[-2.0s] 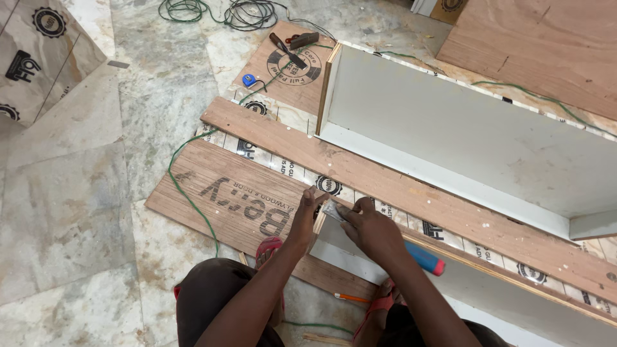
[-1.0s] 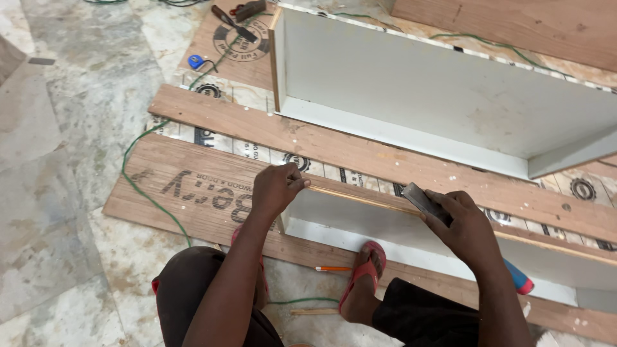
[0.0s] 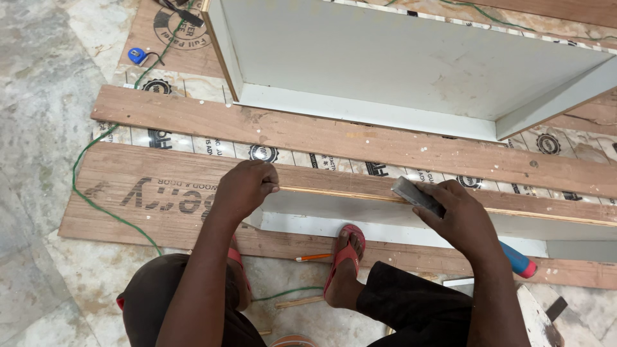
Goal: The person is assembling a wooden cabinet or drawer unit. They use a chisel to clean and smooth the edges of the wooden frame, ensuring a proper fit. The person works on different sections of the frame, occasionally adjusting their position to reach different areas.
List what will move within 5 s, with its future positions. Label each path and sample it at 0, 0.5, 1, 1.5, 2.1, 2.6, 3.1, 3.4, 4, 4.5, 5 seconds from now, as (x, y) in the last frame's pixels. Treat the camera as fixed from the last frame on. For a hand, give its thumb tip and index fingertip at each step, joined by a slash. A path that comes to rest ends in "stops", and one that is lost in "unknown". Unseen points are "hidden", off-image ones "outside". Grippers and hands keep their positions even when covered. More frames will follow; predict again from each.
metal file with blue and red handle: (464, 227) (427, 223) (404, 225) (399, 227) (397, 225) (404, 226) (400, 230) (385, 227) (381, 232) (375, 234) (375, 235)
left hand: (278, 186)/(270, 184) (271, 196)/(258, 184) (270, 197)/(248, 187) (262, 182)/(253, 180) (250, 178)/(249, 182) (287, 199)/(274, 176) (320, 196)/(307, 189) (302, 193)/(300, 186) (264, 179)/(251, 181) (259, 172)/(247, 184) (260, 170)/(246, 186)
right hand: (415, 211)/(425, 190) (383, 215)/(390, 188) (360, 224)/(363, 195) (355, 226)/(359, 197) (352, 224)/(356, 196) (363, 218)/(371, 192) (365, 218)/(367, 200) (350, 214)/(354, 199) (347, 216)/(352, 203) stops

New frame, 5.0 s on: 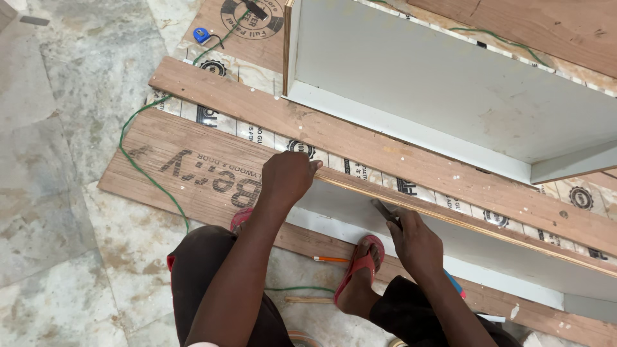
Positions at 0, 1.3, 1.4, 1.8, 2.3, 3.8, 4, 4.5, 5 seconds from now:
metal file with blue and red handle: (418, 248) (348, 225) (348, 224) (370, 233) (365, 231) (375, 227) (410, 243) (429, 243) (439, 250)
left hand: (321, 163)/(303, 175) (314, 151)/(296, 177) (313, 151)/(296, 176) (312, 148)/(296, 169) (312, 148)/(296, 169) (347, 162)/(326, 176) (353, 166)/(329, 180) (372, 178)/(345, 188) (372, 176)/(343, 188)
right hand: (388, 225)/(397, 214) (317, 201)/(328, 198) (318, 202)/(330, 199) (338, 210)/(350, 208) (334, 207)/(347, 205) (344, 208)/(356, 207) (382, 220)/(394, 221) (399, 224)/(411, 222) (409, 227)/(422, 231)

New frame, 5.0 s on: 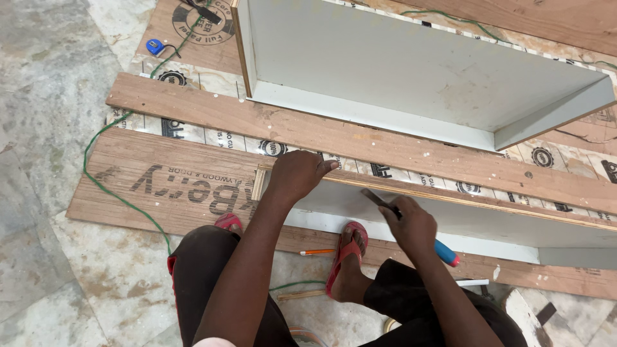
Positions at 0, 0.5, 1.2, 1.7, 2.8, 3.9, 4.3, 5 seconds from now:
metal file with blue and red handle: (411, 227) (397, 226) (436, 233) (412, 228) (485, 232) (482, 235) (478, 237) (485, 236)
left hand: (337, 164)/(312, 179) (339, 163)/(313, 179) (345, 166)/(315, 184) (376, 174)/(346, 189) (385, 177)/(354, 190) (388, 181)/(361, 194) stops
right hand: (381, 209)/(393, 211) (367, 208)/(380, 210) (407, 215)/(419, 214) (384, 209)/(394, 209) (449, 215)/(461, 215) (450, 218)/(461, 221) stops

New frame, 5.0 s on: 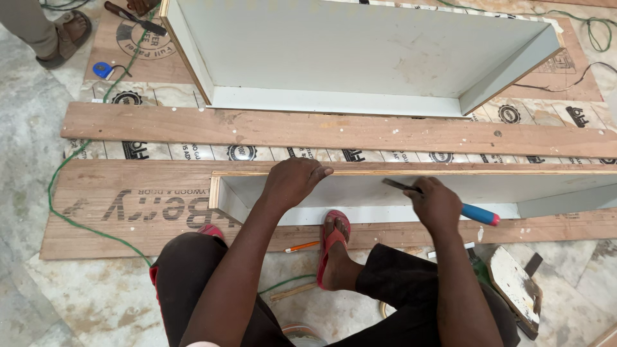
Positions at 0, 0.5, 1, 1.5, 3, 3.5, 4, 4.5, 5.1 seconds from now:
metal file with blue and red handle: (441, 200) (450, 200) (453, 199) (396, 201) (354, 205) (341, 204) (342, 201) (348, 209) (338, 212)
left hand: (331, 169)/(314, 182) (329, 167)/(315, 177) (327, 165)/(309, 183) (297, 158)/(278, 181) (290, 157)/(270, 182) (282, 158)/(263, 181) (268, 156)/(250, 182) (263, 154)/(244, 183) (264, 156)/(245, 185)
right hand: (405, 190)/(416, 192) (410, 191)/(422, 191) (414, 191)/(425, 190) (363, 192)/(373, 190) (325, 195)/(335, 194) (314, 195)/(324, 193) (311, 193)/(320, 189) (318, 196)/(328, 195) (308, 198)/(316, 197)

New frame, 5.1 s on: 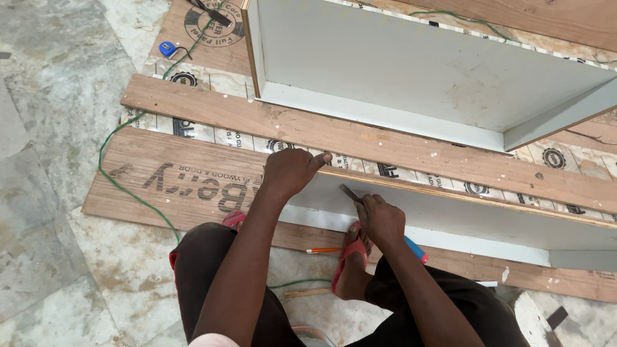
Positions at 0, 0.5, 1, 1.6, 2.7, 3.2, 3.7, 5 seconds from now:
metal file with blue and red handle: (384, 223) (369, 214) (366, 216) (362, 217) (362, 217) (364, 217) (362, 215) (346, 211)
left hand: (330, 154)/(302, 178) (330, 156)/(301, 179) (332, 159)/(302, 178) (332, 162)/(304, 182) (332, 169)/(304, 183) (331, 167)/(305, 181) (331, 166)/(306, 178) (296, 163)/(275, 175)
right hand: (357, 203)/(364, 204) (349, 201)/(354, 195) (346, 201)/(353, 203) (345, 201)/(350, 201) (344, 203)/(348, 201) (345, 203)/(350, 202) (343, 201)/(348, 200) (312, 195)/(321, 195)

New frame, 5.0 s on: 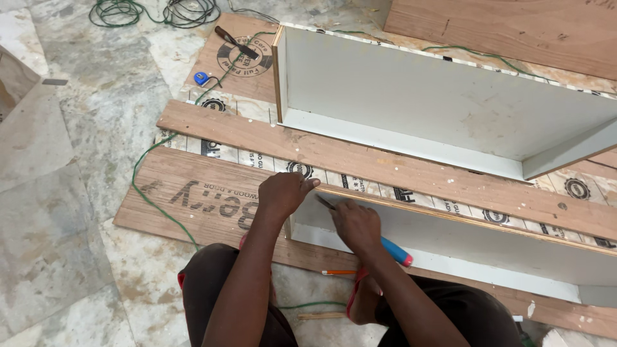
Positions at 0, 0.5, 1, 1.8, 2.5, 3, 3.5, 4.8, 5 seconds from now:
metal file with blue and red handle: (363, 228) (370, 232) (371, 235) (348, 232) (372, 234) (350, 231) (348, 232) (375, 238) (382, 242)
left hand: (318, 180)/(298, 192) (320, 180)/(299, 190) (320, 181)/(297, 194) (318, 178)/(296, 194) (314, 175)/(293, 191) (315, 175)/(294, 196) (320, 178)/(300, 194) (323, 191)/(308, 187) (323, 192)/(308, 188)
right hand: (332, 212)/(340, 212) (337, 216)/(348, 218) (342, 217)/(352, 221) (313, 212)/(324, 216) (340, 216)/(348, 215) (318, 211)/(329, 215) (316, 213)/(326, 215) (347, 220)/(357, 222) (354, 223)/(363, 225)

